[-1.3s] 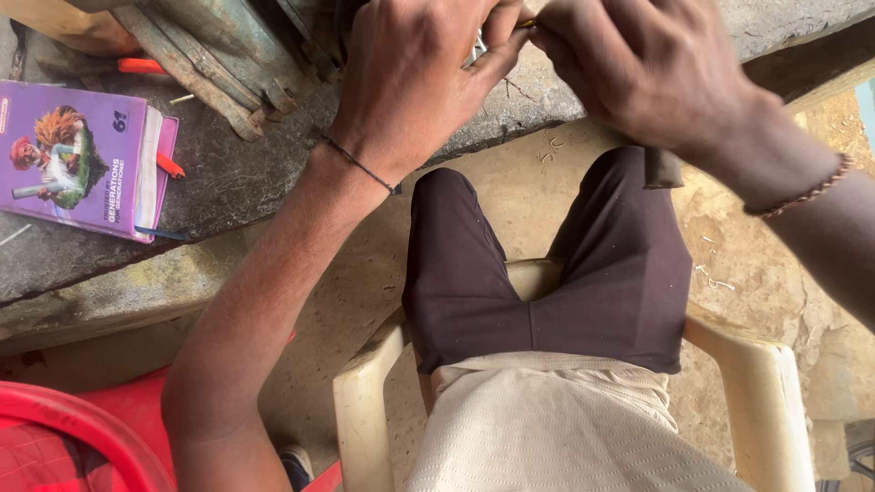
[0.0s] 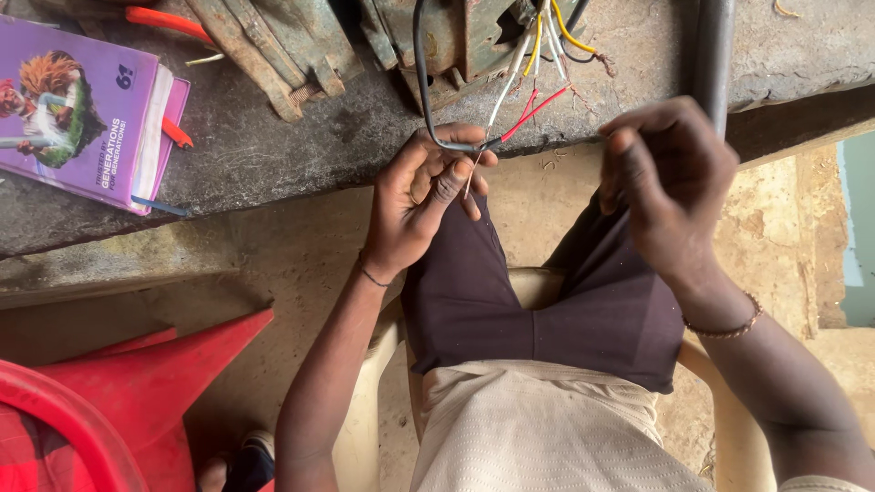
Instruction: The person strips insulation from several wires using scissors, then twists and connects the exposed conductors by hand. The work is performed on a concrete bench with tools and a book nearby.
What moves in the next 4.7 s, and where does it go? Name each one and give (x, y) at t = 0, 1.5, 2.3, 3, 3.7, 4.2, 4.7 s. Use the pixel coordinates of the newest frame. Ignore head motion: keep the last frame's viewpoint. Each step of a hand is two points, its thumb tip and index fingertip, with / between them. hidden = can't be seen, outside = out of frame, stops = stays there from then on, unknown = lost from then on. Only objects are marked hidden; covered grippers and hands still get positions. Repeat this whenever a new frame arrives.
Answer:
grey cable with two red wires: (440, 145) (440, 142) (445, 151) (450, 149) (487, 165) (498, 162) (478, 164)
bunch of yellow and white motor wires: (541, 38) (543, 37) (546, 36) (540, 36) (549, 5) (579, 35) (563, 37)
left hand: (466, 170)/(476, 137) (497, 105)/(492, 90) (456, 132)/(453, 109) (490, 110)/(497, 82) (534, 65)/(538, 31) (558, 56)/(564, 16) (550, 48)/(550, 16)
right hand: (619, 131)/(613, 135) (586, 85)/(595, 79) (651, 64)/(650, 59) (538, 87)/(535, 78) (565, 52)/(565, 18) (574, 69)/(594, 37) (579, 26)/(584, 22)

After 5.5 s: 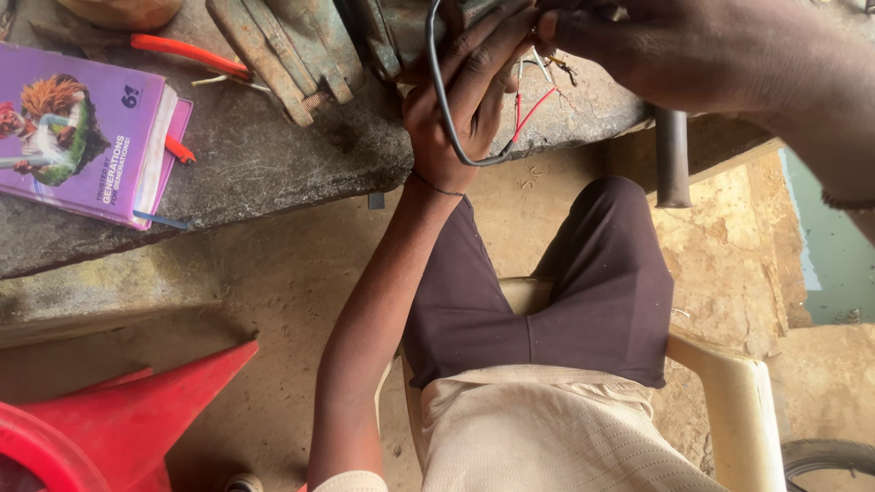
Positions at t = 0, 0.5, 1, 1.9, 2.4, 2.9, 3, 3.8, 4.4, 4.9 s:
grey cable with two red wires: (468, 161) (466, 161) (462, 161) (455, 157) (447, 157) stops
dark cable with thin black wires: (567, 25) (567, 25) (567, 25) (567, 25) (567, 25) (567, 25) (567, 25) (567, 25) (567, 25) (588, 29)
left hand: (511, 51)/(521, 18) (508, 52)/(518, 23) (513, 51)/(519, 23) (504, 85)/(491, 68) (449, 153)/(415, 135) (504, 266)/(500, 257) (518, 284)/(519, 274) (510, 253)/(517, 244) stops
right hand: (537, 45)/(533, 19) (569, 52)/(547, 30) (585, 52)/(534, 13) (706, 102)/(696, 109) (711, 175)/(721, 168) (607, 108)/(621, 68) (602, 108)/(611, 75) (568, 152)/(569, 58) (553, 147)/(563, 60) (571, 110)/(573, 92)

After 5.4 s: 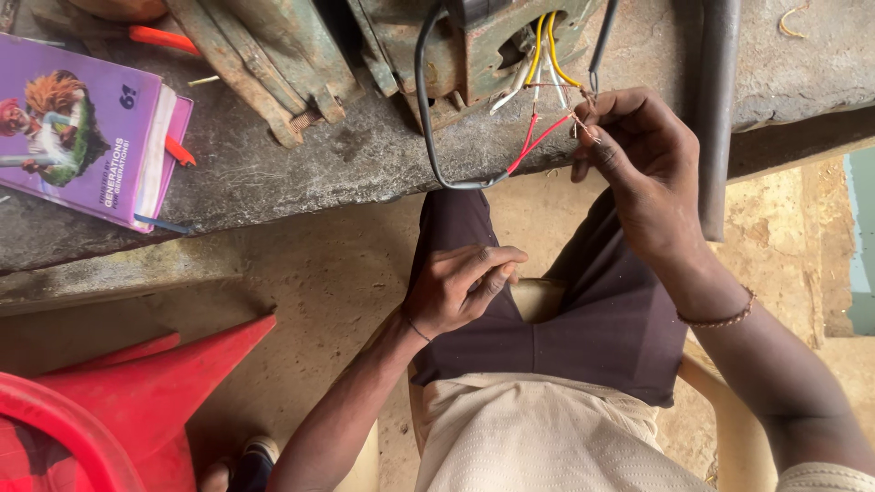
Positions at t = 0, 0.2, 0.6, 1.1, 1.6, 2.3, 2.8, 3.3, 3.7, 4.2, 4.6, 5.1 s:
grey cable with two red wires: (446, 184) (446, 184) (446, 184) (446, 184) (446, 184) (451, 185) (449, 184) (451, 180) (445, 176) (440, 172) (448, 175) (433, 162)
left hand: (511, 267)/(518, 255) (511, 266)/(517, 253) (509, 266)/(517, 253) (509, 265)/(516, 253) (506, 266)/(513, 252) (512, 267)/(519, 252) (516, 266)/(522, 253) (518, 269)/(523, 256) (522, 275)/(528, 262) (528, 281)/(532, 269) (526, 279)/(532, 269) (521, 274)/(525, 258)
right hand: (587, 133)/(589, 116) (592, 128)/(590, 117) (595, 120)/(597, 109) (595, 119)/(603, 102) (606, 123)/(628, 94) (588, 134)/(585, 115) (609, 112)/(616, 109) (636, 105)/(628, 115) (669, 132)/(670, 132) (620, 112)/(577, 137) (601, 125)/(594, 145) (549, 218)/(552, 226)

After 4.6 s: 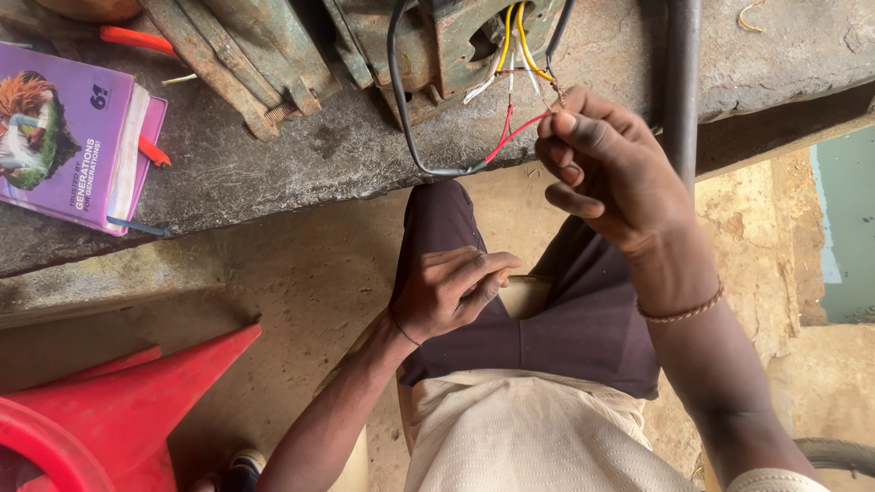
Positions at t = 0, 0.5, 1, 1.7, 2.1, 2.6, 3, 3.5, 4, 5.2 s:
grey cable with two red wires: (427, 171) (411, 159) (433, 143) (437, 134) (437, 138) (437, 136) (435, 132) (439, 131) (437, 131) (429, 136)
left hand: (506, 272)/(512, 262) (502, 267)/(505, 251) (500, 160)/(474, 117) (505, 130)/(508, 97) (512, 123)/(516, 93) (512, 134)/(515, 95) (512, 128)/(511, 94) (513, 122)/(511, 101) (518, 120)/(518, 99) (504, 120)/(483, 126)
right hand: (571, 116)/(565, 135) (525, 208)/(528, 216) (485, 225)/(488, 206) (544, 92)/(547, 86) (571, 106)/(563, 96) (553, 103)/(555, 95) (548, 102)/(553, 94) (551, 104)/(554, 96) (546, 101)/(550, 95) (525, 120)/(521, 105)

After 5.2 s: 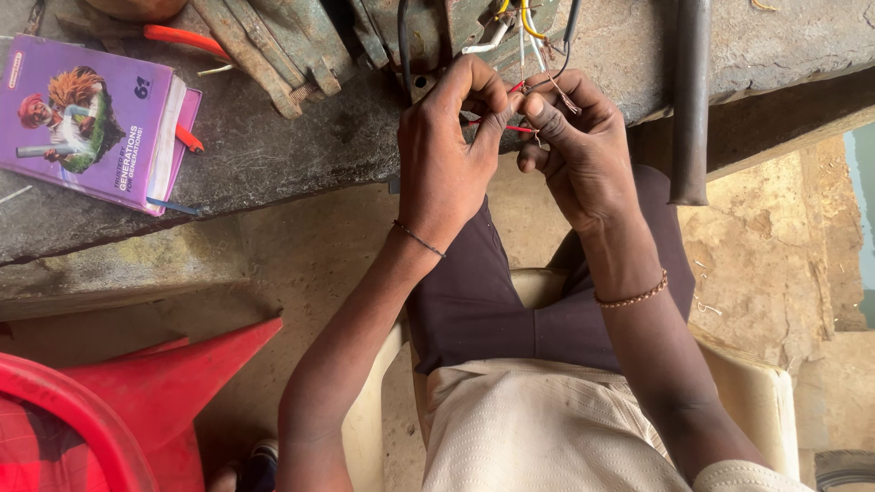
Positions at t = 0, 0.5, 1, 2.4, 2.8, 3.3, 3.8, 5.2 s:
grey cable with two red wires: (444, 123) (444, 127) (448, 125) (450, 126) (446, 132) (439, 128) (433, 134) (423, 107)
dark cable with thin black wires: (571, 22) (576, 21) (578, 22) (586, 22) (579, 26) (571, 20) (562, 28) outside
left hand: (516, 101)/(496, 106) (507, 112)/(497, 104) (511, 108)/(501, 106) (513, 114)/(503, 112) (519, 153)/(521, 120) (513, 143)/(509, 123) (481, 71)/(474, 45) (502, 48)/(495, 22)
right hand: (537, 101)/(534, 87) (526, 107)/(530, 82) (526, 104)/(516, 112) (550, 100)/(533, 110) (538, 108)/(535, 104) (556, 113)/(554, 108) (586, 47)/(592, 13) (537, 64)/(531, 36)

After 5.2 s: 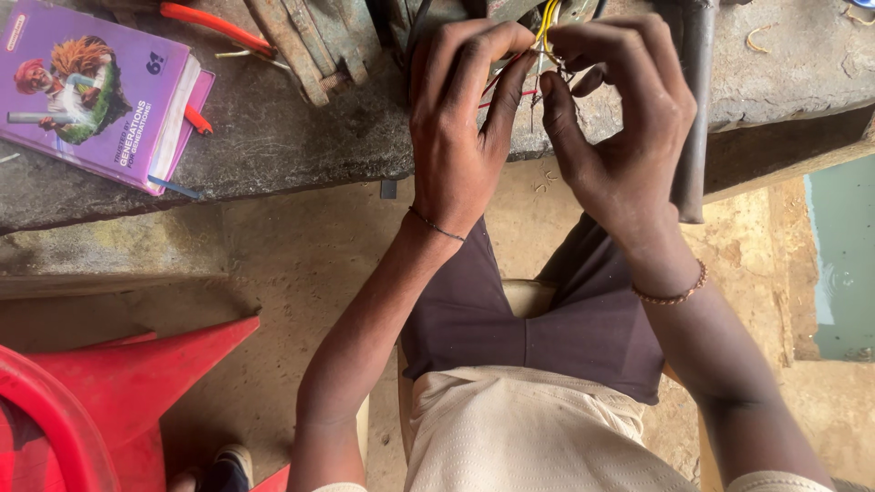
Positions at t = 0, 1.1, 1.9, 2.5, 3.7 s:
grey cable with two red wires: (444, 109) (424, 28) (430, 28) (428, 125) (421, 38)
left hand: (526, 61)/(523, 35) (529, 67)/(535, 41) (523, 71)/(532, 39) (514, 162)/(520, 155) (522, 72)/(516, 39)
right hand: (560, 78)/(560, 50) (554, 59)/(560, 54) (543, 59)/(559, 67) (575, 103)/(604, 66) (652, 67)/(665, 69)

